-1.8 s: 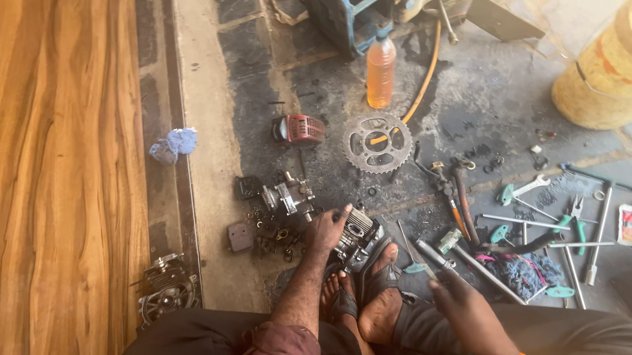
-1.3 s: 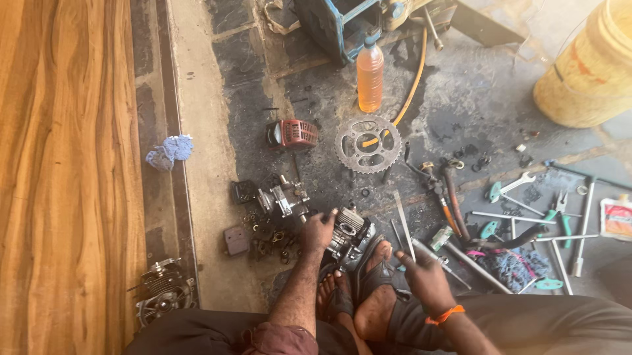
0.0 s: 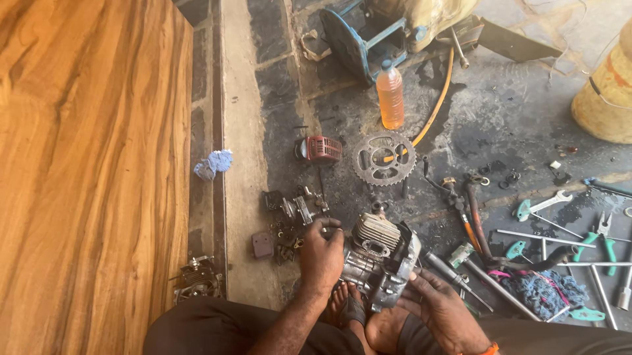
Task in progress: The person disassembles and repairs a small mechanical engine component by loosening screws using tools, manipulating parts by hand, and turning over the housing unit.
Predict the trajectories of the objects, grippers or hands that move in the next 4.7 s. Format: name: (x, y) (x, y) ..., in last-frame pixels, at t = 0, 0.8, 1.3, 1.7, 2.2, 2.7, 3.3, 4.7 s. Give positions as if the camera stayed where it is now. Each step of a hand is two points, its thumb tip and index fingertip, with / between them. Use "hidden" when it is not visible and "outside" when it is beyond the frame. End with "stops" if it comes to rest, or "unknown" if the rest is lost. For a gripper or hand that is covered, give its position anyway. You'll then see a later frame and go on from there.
small metal engine with finned cylinder: (377, 261) (367, 254) (370, 255) (361, 243) (356, 247) (355, 241) (361, 249) (355, 245)
long screwdriver with green handle: hidden (445, 283) (445, 283) (445, 283) (427, 275) (410, 262) (418, 286) (392, 261)
left hand: (340, 234)/(338, 226) (354, 223)/(347, 215) (354, 225)/(335, 230) (352, 220)/(322, 219) (351, 228)/(328, 232) (352, 224)/(322, 227) (358, 226)/(331, 229) (351, 226)/(322, 228)
right hand: (414, 276)/(403, 273) (400, 260)/(406, 234) (382, 265)/(395, 244) (386, 282)/(393, 255) (440, 286)/(457, 270) (471, 285)/(483, 274) (431, 301)/(434, 299) (388, 287)/(400, 292)

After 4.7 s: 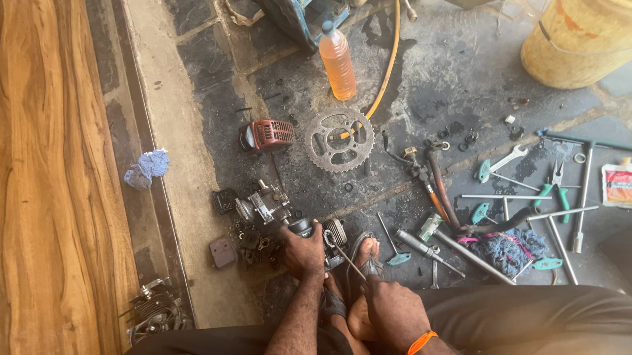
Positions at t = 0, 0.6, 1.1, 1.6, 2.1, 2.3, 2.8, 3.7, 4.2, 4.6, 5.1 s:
long screwdriver with green handle: (362, 276) (379, 319) (388, 292) (363, 273) (359, 265) (360, 262) (356, 260) (370, 270) (354, 259) (357, 254) (384, 269)
right hand: (363, 293)/(376, 296) (400, 314)/(405, 300) (400, 313)/(403, 294) (380, 292)/(376, 268) (374, 286)/(371, 265) (378, 289)/(373, 264) (375, 294)/(370, 259) (390, 292)/(381, 266) (366, 294)/(365, 247) (375, 276)/(372, 257) (398, 280)/(397, 273)

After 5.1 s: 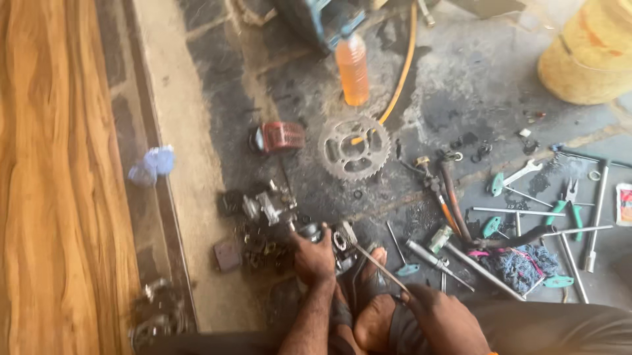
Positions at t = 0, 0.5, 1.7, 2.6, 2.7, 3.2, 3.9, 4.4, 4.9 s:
long screwdriver with green handle: (399, 284) (381, 280) (385, 296) (380, 279) (377, 268) (378, 266) (396, 281) (394, 295) (377, 293)
left hand: (327, 225)/(293, 232) (328, 226)/(296, 236) (336, 226)/(300, 226) (338, 221)/(305, 221) (338, 223)/(304, 222) (340, 222)/(309, 222) (344, 219)/(308, 216) (334, 222)/(303, 219) (328, 228)/(291, 231)
right hand: (411, 294)/(409, 287) (390, 295)/(390, 281) (398, 314)/(391, 302) (394, 303)/(391, 280) (394, 289)/(390, 273) (400, 293)/(391, 267) (404, 299)/(407, 278) (401, 311)/(400, 296) (382, 315)/(389, 301)

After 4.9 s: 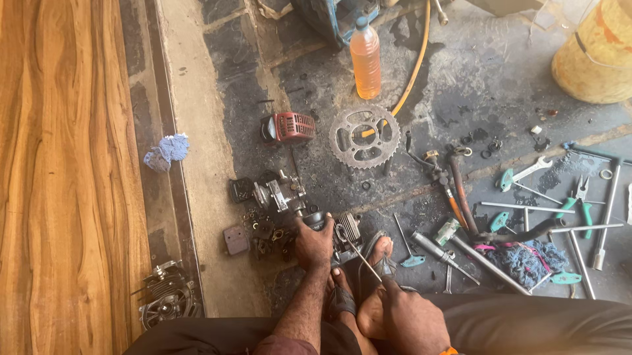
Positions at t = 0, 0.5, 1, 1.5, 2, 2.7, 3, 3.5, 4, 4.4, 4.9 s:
small metal engine with finned cylinder: (338, 237) (338, 235) (342, 232) (340, 232) (343, 232) (345, 232) (343, 231) (341, 229) (343, 227) stops
long screwdriver with green handle: (378, 278) (368, 270) (380, 280) (374, 283) (356, 274) (382, 299) (367, 287) (341, 267) (348, 267) (345, 272) (348, 291)
left hand: (330, 216)/(294, 219) (330, 216)/(295, 219) (337, 215)/(300, 217) (332, 213)/(299, 219) (335, 215)/(302, 220) (335, 212)/(302, 219) (334, 211)/(301, 220) (333, 212)/(303, 220) (334, 209)/(301, 215) (337, 208)/(302, 213) (338, 207)/(307, 209)
right hand: (383, 299)/(390, 286) (372, 298)/(383, 291) (397, 300)/(396, 278) (399, 295)/(399, 284) (383, 277)/(382, 275) (414, 311)/(411, 307) (400, 294)/(405, 288) (384, 264)/(397, 272) (390, 279)/(396, 280) (386, 286)/(394, 284) (377, 299)/(372, 290)

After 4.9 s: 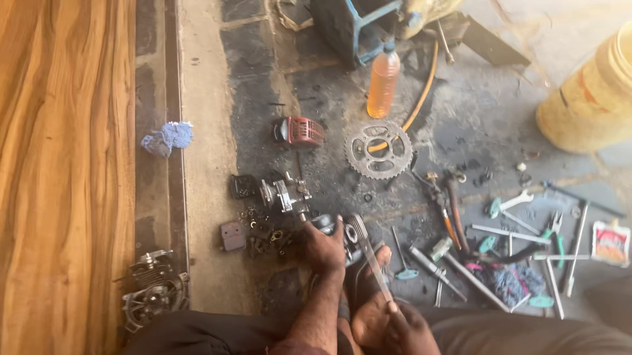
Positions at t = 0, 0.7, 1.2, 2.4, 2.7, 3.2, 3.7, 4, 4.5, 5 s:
small metal engine with finned cylinder: (347, 239) (370, 245) (413, 293) (413, 317) (411, 319) (399, 313) (404, 298) (422, 231) (398, 187) (381, 202)
long screwdriver with green handle: (386, 293) (424, 295) stops
left hand: (339, 218)/(307, 219) (364, 221)/(321, 215) (382, 311)/(360, 279) (388, 299)/(378, 287) (381, 300)/(376, 287) (361, 293)/(362, 284) (384, 289)/(370, 272) (421, 295)/(434, 257) (374, 223)/(388, 223) (382, 241)/(376, 209)
right hand: (379, 312)/(371, 304) (428, 285)/(433, 266) (462, 277)/(424, 261) (484, 302)/(442, 277) (483, 303)/(443, 275) (471, 305)/(437, 266) (474, 281)/(418, 263) (538, 187)/(429, 188) (431, 233)/(428, 121) (429, 212)/(406, 144)

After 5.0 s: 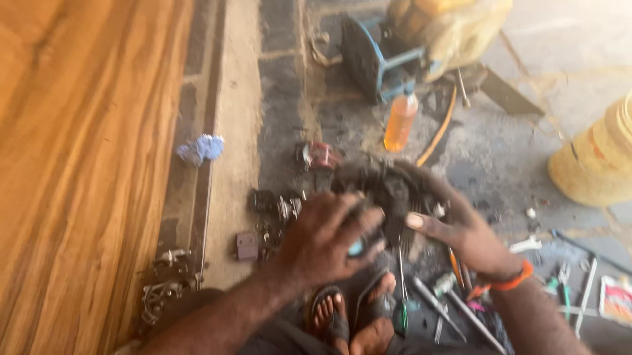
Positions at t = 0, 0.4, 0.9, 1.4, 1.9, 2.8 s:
small metal engine with finned cylinder: (380, 207) (366, 215) (374, 230) (379, 247) (365, 253) (378, 271)
left hand: (378, 240)/(375, 211) (350, 207)/(343, 195) (331, 205)/(341, 210) (351, 223)/(349, 218) (358, 247)/(344, 219) (368, 267)/(366, 229)
right hand: (414, 215)/(407, 165) (442, 210)/(399, 196) (408, 258)/(383, 235) (385, 291)/(378, 264) (414, 274)/(402, 258) (439, 259)/(430, 260)

